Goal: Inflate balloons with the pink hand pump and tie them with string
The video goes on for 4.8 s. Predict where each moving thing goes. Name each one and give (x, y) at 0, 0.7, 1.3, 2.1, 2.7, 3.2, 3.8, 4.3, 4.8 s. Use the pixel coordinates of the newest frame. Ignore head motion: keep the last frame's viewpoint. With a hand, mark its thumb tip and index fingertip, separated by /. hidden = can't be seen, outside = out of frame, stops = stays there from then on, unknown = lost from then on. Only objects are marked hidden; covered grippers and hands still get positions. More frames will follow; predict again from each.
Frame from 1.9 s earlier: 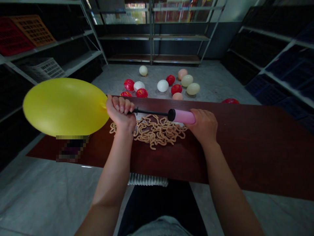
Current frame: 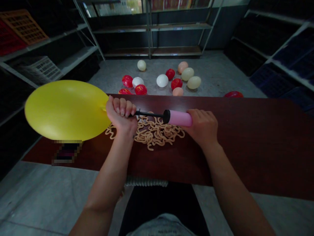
yellow balloon: (68, 111) (75, 107) (59, 114) (88, 93) (46, 111) (71, 109) (61, 111) (43, 116) (70, 92)
pink hand pump: (179, 118) (170, 118) (184, 117) (167, 121) (185, 116) (170, 122) (179, 118) (178, 120) (166, 123)
left hand: (111, 95)/(117, 112) (120, 96)/(126, 112) (104, 93)/(112, 111) (126, 94)/(133, 113) (104, 93)/(112, 112) (129, 95)/(136, 117) (113, 96)/(119, 113) (101, 95)/(112, 113) (122, 96)/(133, 117)
right hand: (181, 120)/(187, 115) (173, 121)/(179, 114) (185, 118)/(191, 112) (169, 125)/(176, 118) (187, 118)/(192, 112) (169, 127)/(179, 122) (181, 120)/(186, 113) (178, 122)/(185, 115) (166, 127)/(175, 121)

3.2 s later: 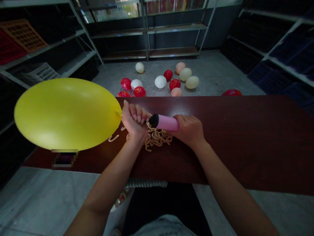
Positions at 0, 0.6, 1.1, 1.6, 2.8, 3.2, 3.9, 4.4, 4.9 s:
yellow balloon: (67, 114) (58, 116) (41, 122) (66, 98) (61, 111) (73, 105) (14, 87) (64, 61) (43, 48)
pink hand pump: (166, 123) (175, 118) (173, 120) (162, 124) (169, 123) (164, 123) (167, 121) (168, 124) (168, 124)
left hand: (124, 98)/(132, 119) (109, 99)/(115, 116) (97, 99)/(108, 116) (118, 100)/(129, 119) (117, 99)/(126, 119) (123, 99)/(131, 118) (94, 74)/(99, 85) (137, 83)/(140, 97) (118, 69)/(120, 82)
right hand: (166, 128)/(176, 122) (178, 120)/(182, 113) (174, 122)/(182, 116) (163, 128)/(171, 122) (170, 126)/(178, 122) (165, 128)/(172, 122) (167, 127)/(175, 121) (166, 130)/(175, 123) (165, 130)/(174, 123)

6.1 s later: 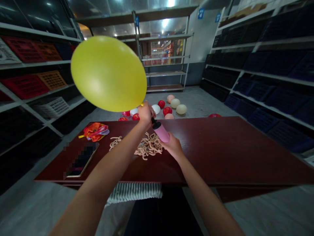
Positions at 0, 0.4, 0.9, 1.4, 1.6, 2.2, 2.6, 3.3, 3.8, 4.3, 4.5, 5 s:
yellow balloon: (108, 73) (88, 56) (126, 89) (119, 65) (93, 58) (101, 65) (123, 73) (68, 52) (124, 85) (89, 110) (86, 120) (51, 88)
pink hand pump: (162, 133) (160, 135) (167, 134) (162, 134) (161, 135) (165, 135) (162, 134) (161, 137) (165, 135) (156, 138) (154, 141) (158, 139)
left hand: (149, 102)/(149, 109) (128, 85)/(126, 93) (158, 101)/(159, 110) (147, 98)/(146, 103) (138, 89)/(136, 96) (152, 94)/(153, 106) (148, 104)/(147, 111) (122, 88)/(122, 99) (152, 105)/(153, 116) (129, 116)/(126, 121) (114, 116)/(111, 121) (126, 109)/(127, 119)

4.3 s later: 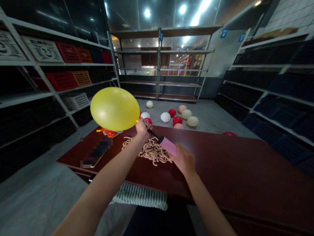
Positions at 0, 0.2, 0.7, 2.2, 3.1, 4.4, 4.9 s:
yellow balloon: (115, 109) (110, 117) (95, 87) (90, 85) (91, 114) (127, 107) (80, 79)
pink hand pump: (168, 146) (167, 148) (171, 147) (171, 146) (164, 150) (166, 147) (168, 149)
left hand: (146, 119)/(144, 124) (134, 117)/(131, 122) (146, 113)/(146, 122) (139, 105)/(140, 116) (129, 121)/(126, 126) (149, 122)/(148, 128) (125, 107)/(123, 115)
right hand: (171, 151)/(175, 148) (168, 152)/(172, 148) (171, 153)/(174, 149) (170, 153)/(174, 148) (166, 155)/(169, 147) stops

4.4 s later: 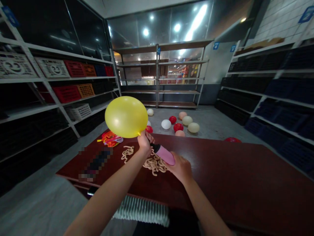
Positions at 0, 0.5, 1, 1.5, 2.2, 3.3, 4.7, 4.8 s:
yellow balloon: (126, 117) (83, 95) (101, 112) (105, 130) (85, 114) (113, 114) (171, 119) (173, 116)
pink hand pump: (165, 155) (166, 156) (171, 157) (162, 164) (161, 161) (134, 163) stops
left hand: (147, 130)/(146, 137) (124, 117)/(122, 125) (145, 126)/(148, 137) (147, 136)/(148, 145) (120, 130)/(119, 137) (129, 137)/(131, 148) (166, 148)/(167, 147) (167, 144)/(167, 144)
right hand: (166, 160)/(170, 154) (167, 161)/(170, 154) (169, 161)/(174, 153) (159, 161)/(159, 147) (156, 159)/(159, 150) (137, 150)/(136, 146) (170, 147)/(168, 147) (170, 143)/(168, 143)

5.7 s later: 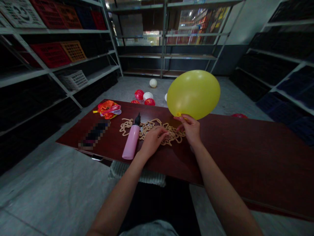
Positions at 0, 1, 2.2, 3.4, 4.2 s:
yellow balloon: (194, 95) (189, 94) (185, 95) (192, 52) (210, 52)
piece of beige string: hidden (183, 121) (188, 125) (206, 81) (184, 92)
left hand: (168, 133)/(167, 134) (179, 112)/(179, 112) (184, 119)/(188, 113) (183, 73)/(182, 78) (183, 75)/(187, 75)
right hand: (179, 117)/(178, 116) (177, 119)/(174, 119) (182, 118)/(181, 116) (199, 74)/(196, 87) (185, 91)/(182, 91)

